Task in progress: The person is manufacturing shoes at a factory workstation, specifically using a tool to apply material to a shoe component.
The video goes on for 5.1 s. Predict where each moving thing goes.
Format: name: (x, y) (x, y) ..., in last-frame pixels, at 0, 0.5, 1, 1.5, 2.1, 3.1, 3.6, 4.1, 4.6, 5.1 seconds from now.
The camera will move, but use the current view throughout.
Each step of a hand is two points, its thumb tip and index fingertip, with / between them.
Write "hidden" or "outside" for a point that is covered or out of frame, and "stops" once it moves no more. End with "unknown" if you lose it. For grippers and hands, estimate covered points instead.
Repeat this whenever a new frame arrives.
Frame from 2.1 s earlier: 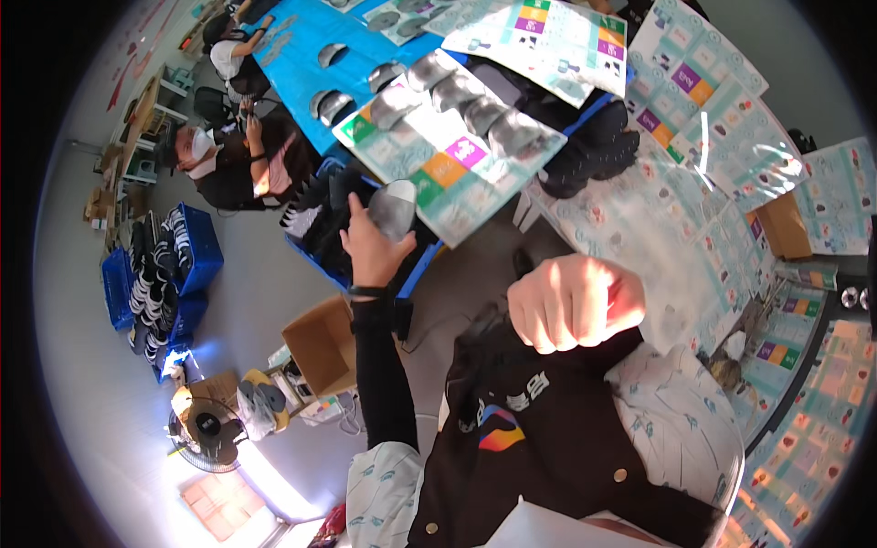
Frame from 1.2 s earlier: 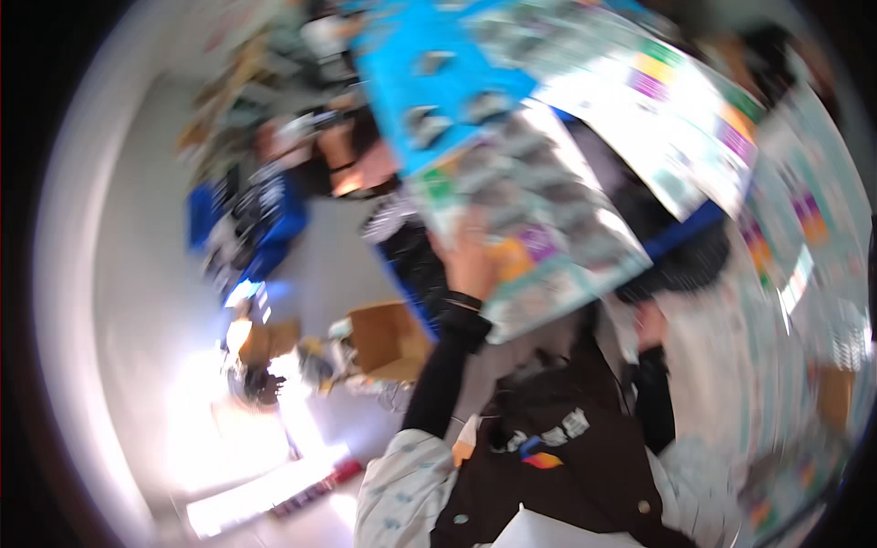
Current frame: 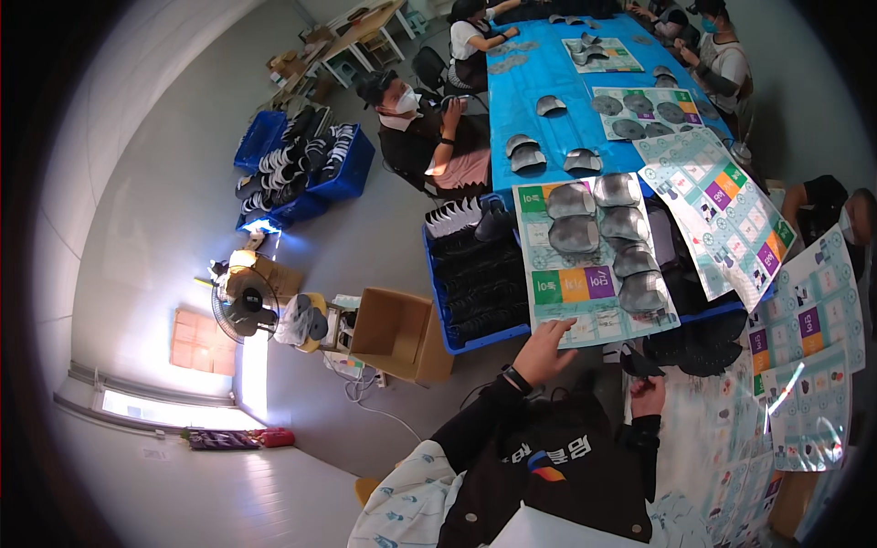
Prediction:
dark shoe toe cap: (640, 364) (544, 402) (496, 411) (519, 429) (387, 430) (324, 472) (541, 419) (633, 504) (641, 510) (640, 509)
black and red spray gun with hose: hidden hidden hidden hidden hidden hidden outside outside outside (637, 547)
left hand: (572, 349)/(571, 317) (532, 390)/(537, 372) (502, 411)/(508, 395) (515, 440)/(521, 429) (380, 437)/(382, 423) (329, 466)/(327, 476) (543, 421)/(558, 415) (637, 499)/(642, 489) (650, 506)/(653, 494) (650, 499)/(650, 492)
right hand: (652, 373)/(649, 377) (564, 413)/(552, 417) (490, 462)/(510, 432) (528, 515)/(557, 500) outside (364, 505)/(323, 490) outside outside outside outside

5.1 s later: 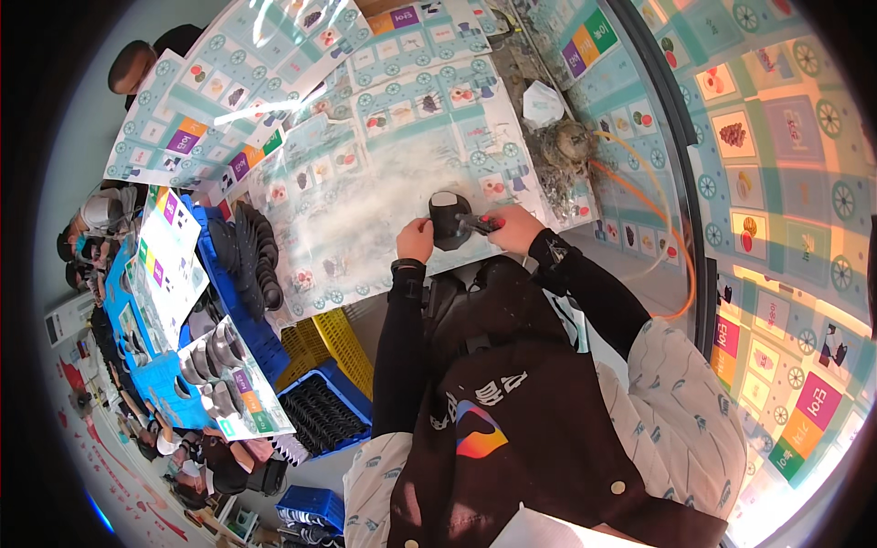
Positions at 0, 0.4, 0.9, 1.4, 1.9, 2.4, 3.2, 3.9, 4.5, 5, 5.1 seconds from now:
black and red spray gun with hose: (480, 223) (478, 209) (488, 208) (493, 238) (487, 241) (491, 241) (466, 211) (458, 213) (463, 211) (528, 194) (521, 200)
left hand: (428, 218)/(426, 216) (428, 218)/(426, 215) (432, 217)/(429, 215) (433, 215)/(427, 215) (433, 212)/(428, 215) (440, 212)/(429, 213) (494, 248)/(487, 237) (480, 243)/(470, 223) (493, 260)/(487, 253) (465, 220)/(405, 206) (453, 234)/(391, 222)
right hand: (494, 226)/(487, 219) (491, 220)/(487, 214) (502, 220)/(497, 213) (508, 241)/(504, 234) (501, 243)/(495, 236) (505, 246)/(499, 237) (476, 218)/(469, 207) (467, 218)/(457, 206) (480, 212)/(476, 209) (533, 206)/(534, 186) (534, 210)/(534, 184)

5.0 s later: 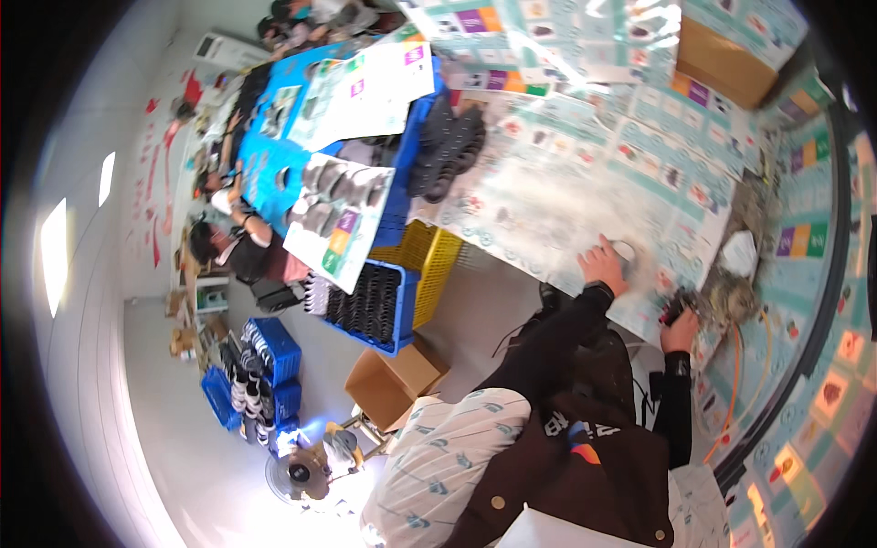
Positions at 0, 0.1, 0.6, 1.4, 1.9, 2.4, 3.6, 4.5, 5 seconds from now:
dark shoe toe cap: (619, 258) (606, 262) (326, 236) (337, 227) stops
dark shoe toe cap: hidden hidden hidden hidden (413, 193) (421, 210) (559, 275) (618, 280) (620, 282)
black and red spray gun with hose: (677, 307) (668, 306) (667, 307) (667, 307) (667, 307) hidden (681, 318) (671, 315) (655, 301)
left hand: (624, 281)/(596, 231) (608, 282)/(578, 232) (354, 248)/(320, 218) (367, 280)/(362, 266) (375, 264)/(376, 254) (390, 264)/(390, 254) (543, 268)/(540, 267) (613, 269)/(609, 258) (608, 268)/(606, 259)
right hand: (671, 318)/(684, 305) (669, 321)/(685, 303) (619, 281)/(621, 269) (440, 198)/(438, 185) (424, 203)/(421, 196) (426, 203)/(425, 201) (664, 338)/(683, 316) (663, 329)/(666, 308) (648, 306)/(650, 305)

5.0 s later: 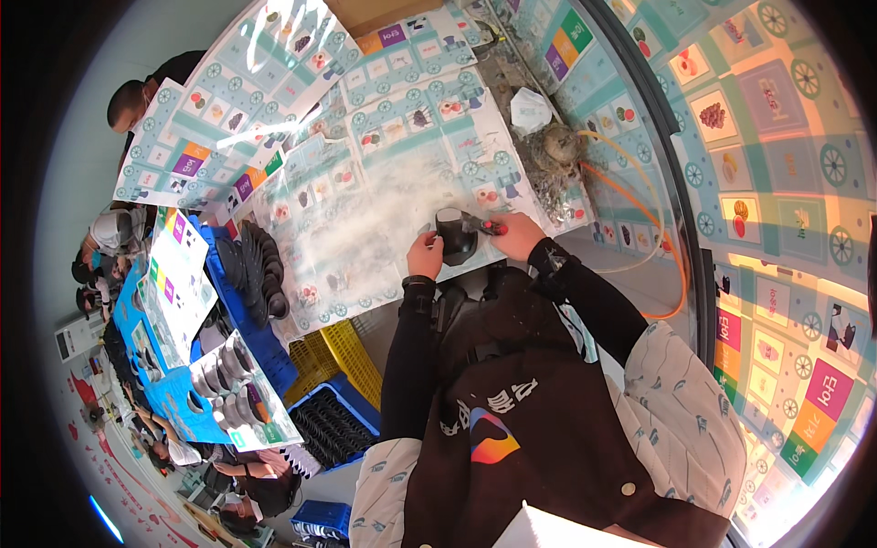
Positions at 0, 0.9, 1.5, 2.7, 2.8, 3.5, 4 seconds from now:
black and red spray gun with hose: (484, 226) (499, 232) (497, 248) (504, 204) (497, 207) (472, 220) (461, 225)
left hand: (439, 234)/(433, 229) (442, 235)/(437, 230) (437, 236)/(433, 230) (474, 262)/(475, 251) (478, 264)/(478, 252) (478, 263)/(473, 254) (497, 289)/(498, 283)
right hand: (490, 232)/(492, 228) (510, 240)/(508, 234) (504, 257)/(501, 249) (497, 231)/(494, 216) (495, 230)/(491, 215) (474, 233)/(465, 222) (476, 233)/(471, 226)

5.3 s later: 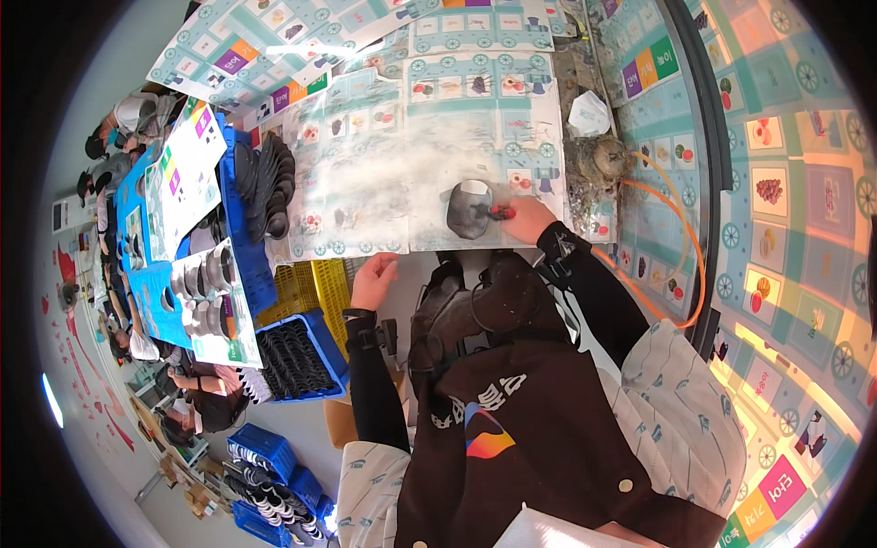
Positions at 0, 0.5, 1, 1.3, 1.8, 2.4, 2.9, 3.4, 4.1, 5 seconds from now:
dark shoe toe cap: (470, 208) (470, 208) (470, 208) (470, 208) (470, 208) (464, 201) (240, 310) (230, 319) (227, 327) (234, 321)
black and red spray gun with hose: (495, 212) (491, 218) (498, 207) (496, 216) (498, 211) (548, 198) (562, 192) (562, 192) (562, 192) hidden
left hand: (394, 262)/(396, 256) (392, 240)/(384, 229) (399, 212)/(388, 203) (402, 198)/(390, 193) (414, 191)/(400, 190) (485, 214)/(432, 188) (259, 306)/(215, 308) (249, 322)/(212, 322) (244, 337)/(208, 340) (243, 485)/(241, 459)
right hand: (501, 221)/(494, 210) (500, 220)/(491, 208) (499, 216)/(491, 204) (503, 225)/(494, 215) (508, 215)/(502, 208) (559, 206)/(560, 181) (479, 199)/(472, 188) (343, 252)/(332, 245) (289, 224)/(286, 218) (136, 297)/(149, 291)

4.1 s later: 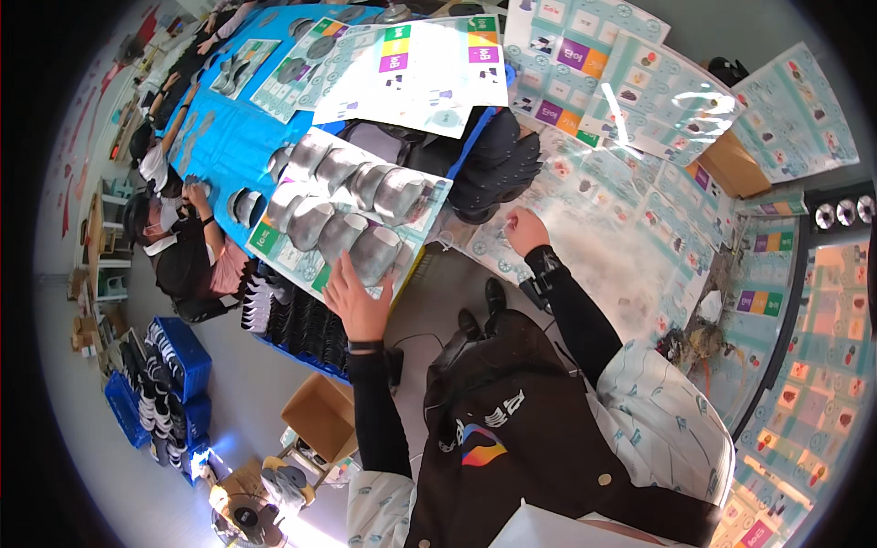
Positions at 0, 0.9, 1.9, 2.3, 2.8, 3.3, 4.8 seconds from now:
left hand: (392, 282)/(346, 250) (269, 454)/(268, 410) (414, 384)/(402, 376) (412, 383)/(402, 377) (406, 383)/(403, 381) (451, 408)/(459, 413) (401, 382)/(389, 371)
right hand: (511, 223)/(511, 214) (497, 156)/(418, 144) (408, 495)/(390, 492) outside (400, 448)/(388, 448) (415, 335)/(407, 329) (459, 333)/(444, 331)

